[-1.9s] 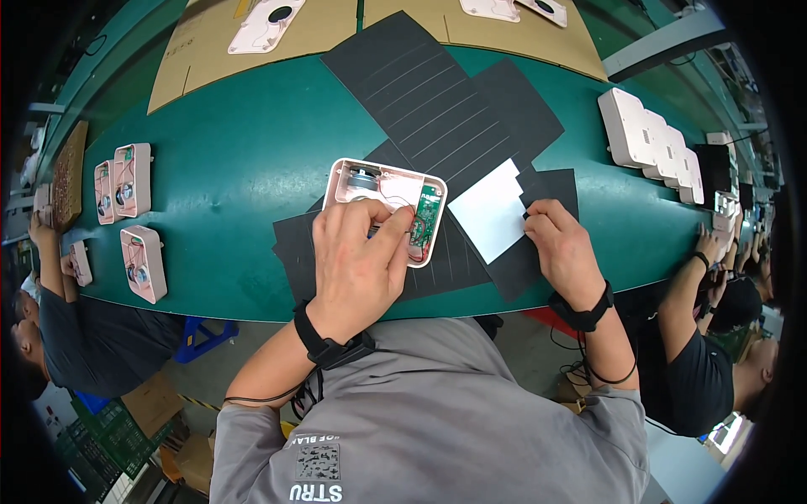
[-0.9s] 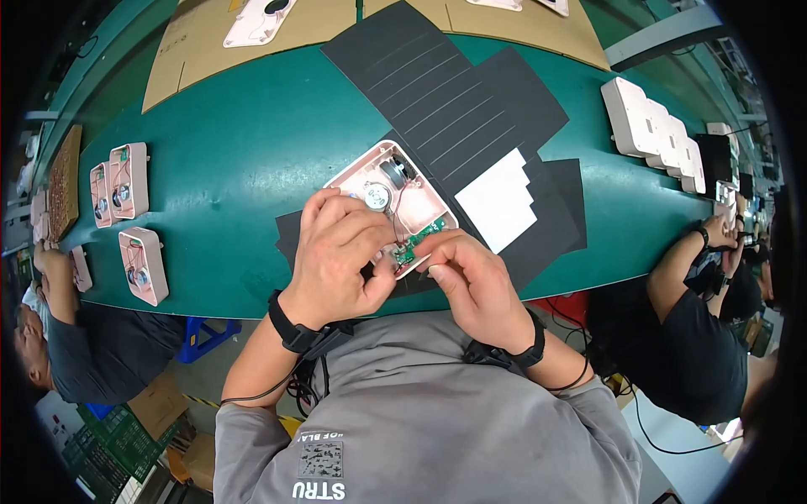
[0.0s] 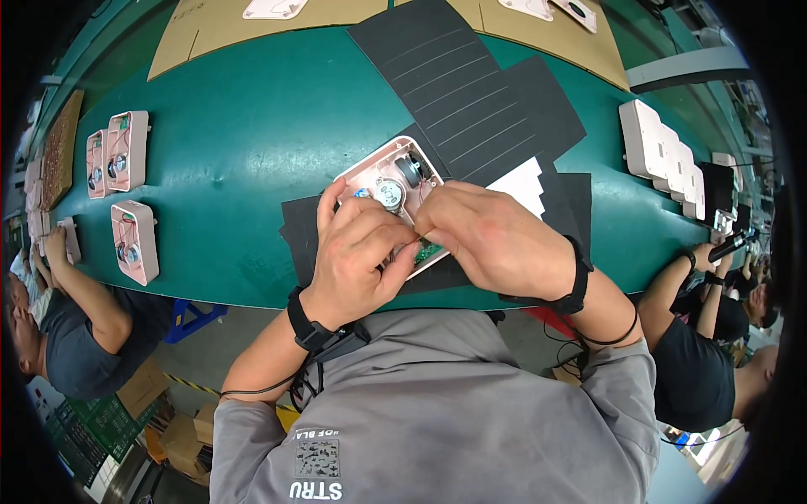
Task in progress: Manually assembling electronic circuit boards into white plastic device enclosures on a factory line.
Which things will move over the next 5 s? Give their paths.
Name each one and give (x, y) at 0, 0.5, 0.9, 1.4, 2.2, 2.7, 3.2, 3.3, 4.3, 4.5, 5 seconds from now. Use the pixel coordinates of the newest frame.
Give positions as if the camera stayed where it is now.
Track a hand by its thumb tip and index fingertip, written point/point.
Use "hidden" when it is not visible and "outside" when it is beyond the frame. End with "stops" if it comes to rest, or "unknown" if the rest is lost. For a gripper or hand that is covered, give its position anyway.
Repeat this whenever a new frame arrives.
left hand: (410, 245)/(408, 243) (408, 244)/(405, 241) (413, 243)/(407, 243) (409, 237)/(407, 234) (410, 246)/(409, 238) (413, 242)/(414, 235) (413, 246)/(411, 238) (414, 247)/(410, 239) (405, 236)/(407, 232) (403, 236)/(405, 233) (400, 238)/(401, 225)
right hand: (433, 238)/(430, 231) (426, 239)/(424, 227) (428, 233)/(426, 220) (433, 237)/(429, 227) (433, 230)/(426, 221) (440, 232)/(438, 226) (437, 231)/(436, 224) (436, 230)/(434, 224) (434, 229)/(431, 223) (432, 227)/(428, 223) (454, 220)/(452, 206)

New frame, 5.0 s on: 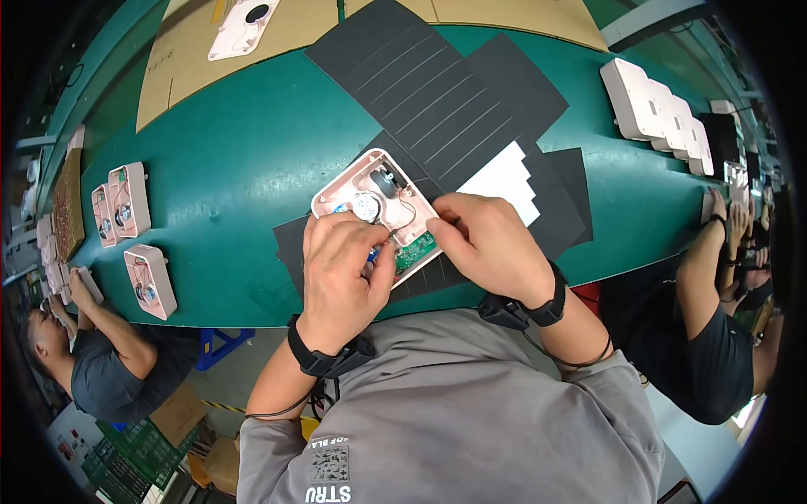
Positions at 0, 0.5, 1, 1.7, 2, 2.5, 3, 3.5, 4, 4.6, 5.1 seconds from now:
white enclosure with circuit board: (377, 217) (404, 219) (413, 218) (417, 218) (419, 217) (418, 218) (418, 218) (402, 213) (395, 210) (390, 208) (411, 218)
small black tape strip: (396, 237) (418, 216) hidden hidden hidden hidden hidden hidden hidden hidden hidden
left hand: (387, 248)/(384, 235) (376, 226)/(364, 186) (399, 218)/(405, 192) (412, 229)/(417, 213) (414, 224)/(421, 212) (414, 221)/(418, 211) (414, 223)/(417, 210) (390, 222)/(395, 211) (378, 221)/(385, 208) (381, 218)/(381, 210) (396, 221)/(399, 200)
right hand: (439, 222)/(437, 208) (433, 177)/(426, 159) (425, 221)/(418, 207) (473, 251)/(471, 237) (465, 239)/(462, 228) (470, 252)/(469, 237) (451, 230)/(448, 225) (426, 244)/(427, 229) (415, 251)/(423, 245) (407, 224)/(414, 203) (436, 248)/(431, 229)

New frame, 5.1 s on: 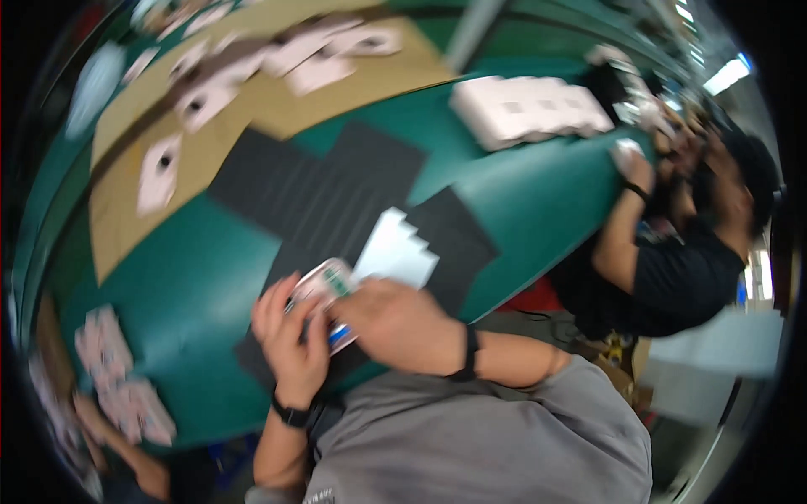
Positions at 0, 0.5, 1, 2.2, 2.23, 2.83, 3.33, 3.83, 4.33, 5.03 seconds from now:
white enclosure with circuit board: (325, 309) (324, 315) (328, 314) (334, 314) (336, 314) (328, 311) (320, 320) (310, 311) (300, 305) (310, 311)
white cover with speaker grille: (319, 73) hidden hidden (310, 79) (313, 80) (406, 207) (425, 219) (342, 342) (317, 327) (312, 308)
left hand: (317, 314)/(313, 297) (319, 319)/(311, 305) (329, 318)/(326, 307) (336, 324)/(333, 314) (337, 324)/(334, 315) (330, 319)/(325, 306) (281, 351)/(260, 332) (308, 371)/(307, 369) (289, 348)/(297, 353) (343, 337)/(317, 293)
right hand: (352, 325)/(341, 312) (358, 325)/(349, 309) (353, 314)/(351, 306) (306, 100)/(316, 92) (309, 102)/(319, 94) (445, 243)/(447, 246) (429, 203)/(436, 177) (368, 309)/(357, 289) (351, 285)/(346, 266) (344, 274)/(342, 254)

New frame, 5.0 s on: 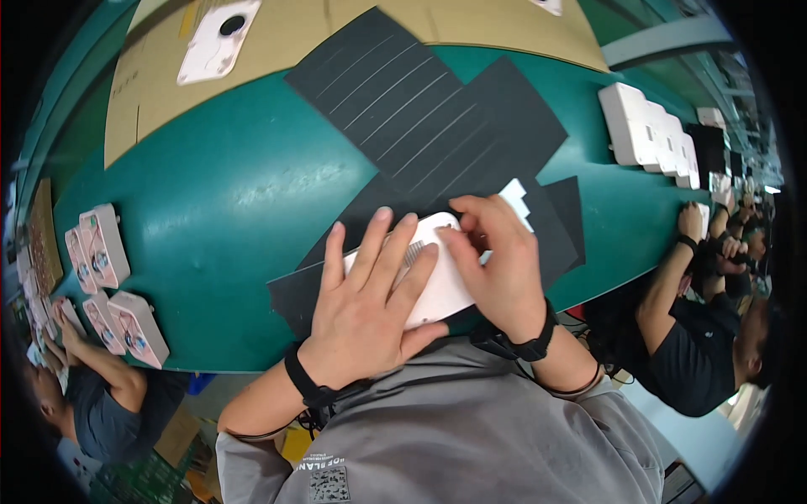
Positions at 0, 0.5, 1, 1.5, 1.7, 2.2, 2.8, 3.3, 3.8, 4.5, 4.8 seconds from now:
white enclosure with circuit board: (410, 275) (403, 277) (458, 251) (592, 125) (586, 120) (597, 133) stops
white enclosure with circuit board: (139, 329) (139, 329) (139, 329) (139, 329) (135, 319) (235, 267) (395, 280) (400, 282) (399, 275) stops
white cover with speaker grille: (410, 270) (404, 272) (460, 245) (600, 122) (596, 117) (607, 131) stops
small black tape strip: hidden hidden hidden hidden hidden hidden (495, 287) (511, 278) (509, 275) (510, 274) (453, 274)
left hand: (422, 304)/(415, 248) (418, 322)/(409, 254) (450, 306)/(443, 237) (163, 332)/(132, 335) (160, 336)/(144, 336) (238, 320)/(233, 323) (348, 313)/(356, 299) (388, 290)/(388, 275) (417, 289)/(415, 267) (409, 310)/(411, 295) (428, 313)/(417, 302)
right hand: (447, 231)/(453, 207) (407, 246)/(431, 244) (471, 235)/(483, 229) (623, 141)/(596, 139) (612, 143)/(590, 151) (499, 287)/(497, 280) (505, 290)/(502, 285) (527, 283)/(530, 283) (523, 274)/(526, 274) (526, 267)/(528, 269) (477, 262)/(472, 266)

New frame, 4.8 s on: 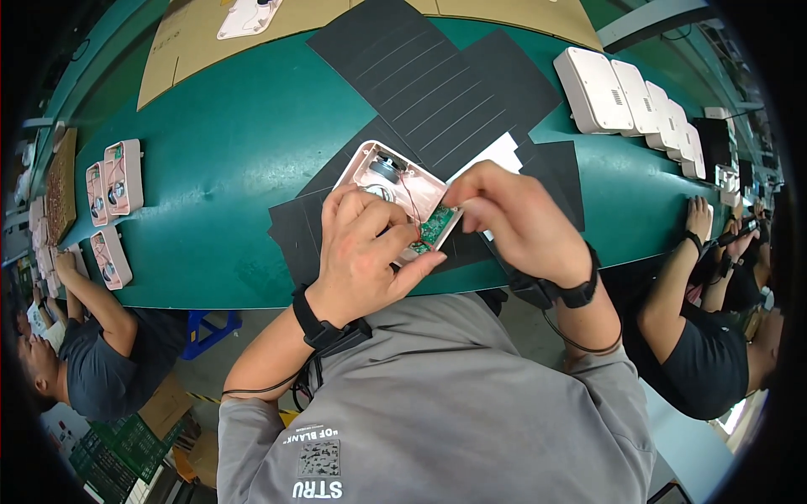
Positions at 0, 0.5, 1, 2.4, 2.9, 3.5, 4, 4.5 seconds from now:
white enclosure with circuit board: (396, 204) (381, 203) (372, 208) (372, 208) (372, 208) (373, 208) (375, 209) (364, 205)
small black tape strip: (451, 209) (428, 254) (395, 234) (390, 223) (396, 223) (396, 228) (398, 228) (386, 229)
left hand: (426, 253)/(415, 238) (399, 263)/(396, 255) (384, 243)/(383, 236) (397, 240)/(389, 236) (394, 241)/(388, 237) (390, 236)/(387, 230) (392, 240)/(388, 236) (385, 241)/(383, 230)
right hand: (475, 198)/(470, 202) (451, 240)/(445, 245) (410, 235)/(409, 227) (398, 218)/(409, 208) (409, 228)/(409, 215) (411, 227)/(406, 218) (416, 237)/(408, 227) (405, 234)/(399, 227)

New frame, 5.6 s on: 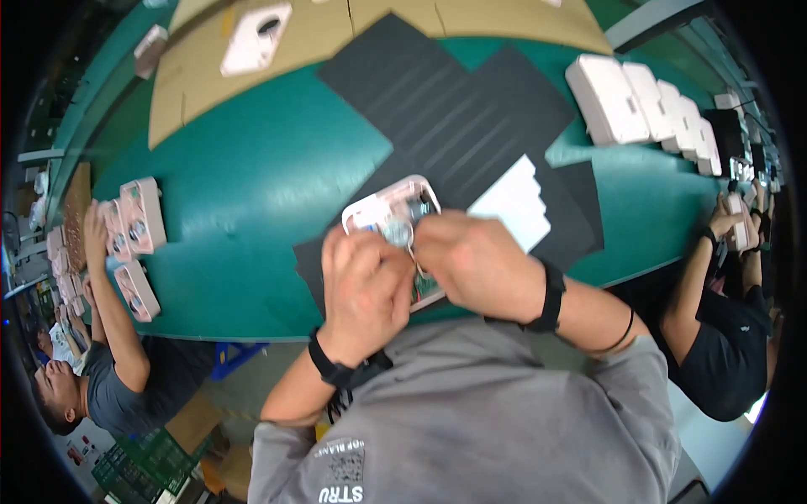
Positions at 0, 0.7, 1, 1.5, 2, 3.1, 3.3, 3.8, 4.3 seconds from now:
white enclosure with circuit board: (396, 244) (402, 248) (409, 251) (423, 242) (422, 246) (425, 246) (422, 246) (418, 249) (428, 248)
white cover with speaker grille: hidden outside (472, 4) (546, 152) (516, 182) stops
left hand: (405, 270)/(407, 263) (363, 299)/(370, 265) (367, 281)/(404, 204) (432, 285)/(399, 200) (417, 276)/(384, 202) (414, 261)/(407, 223) (414, 261)/(396, 215) (413, 263)/(392, 212) (419, 264)/(393, 204)
right hand: (432, 262)/(426, 259) outside outside/(476, 15) (567, 198)/(571, 179) (492, 256)/(492, 234) (450, 260)/(449, 245) (446, 253)/(444, 236) (435, 255)/(433, 234) (516, 220)/(529, 183)

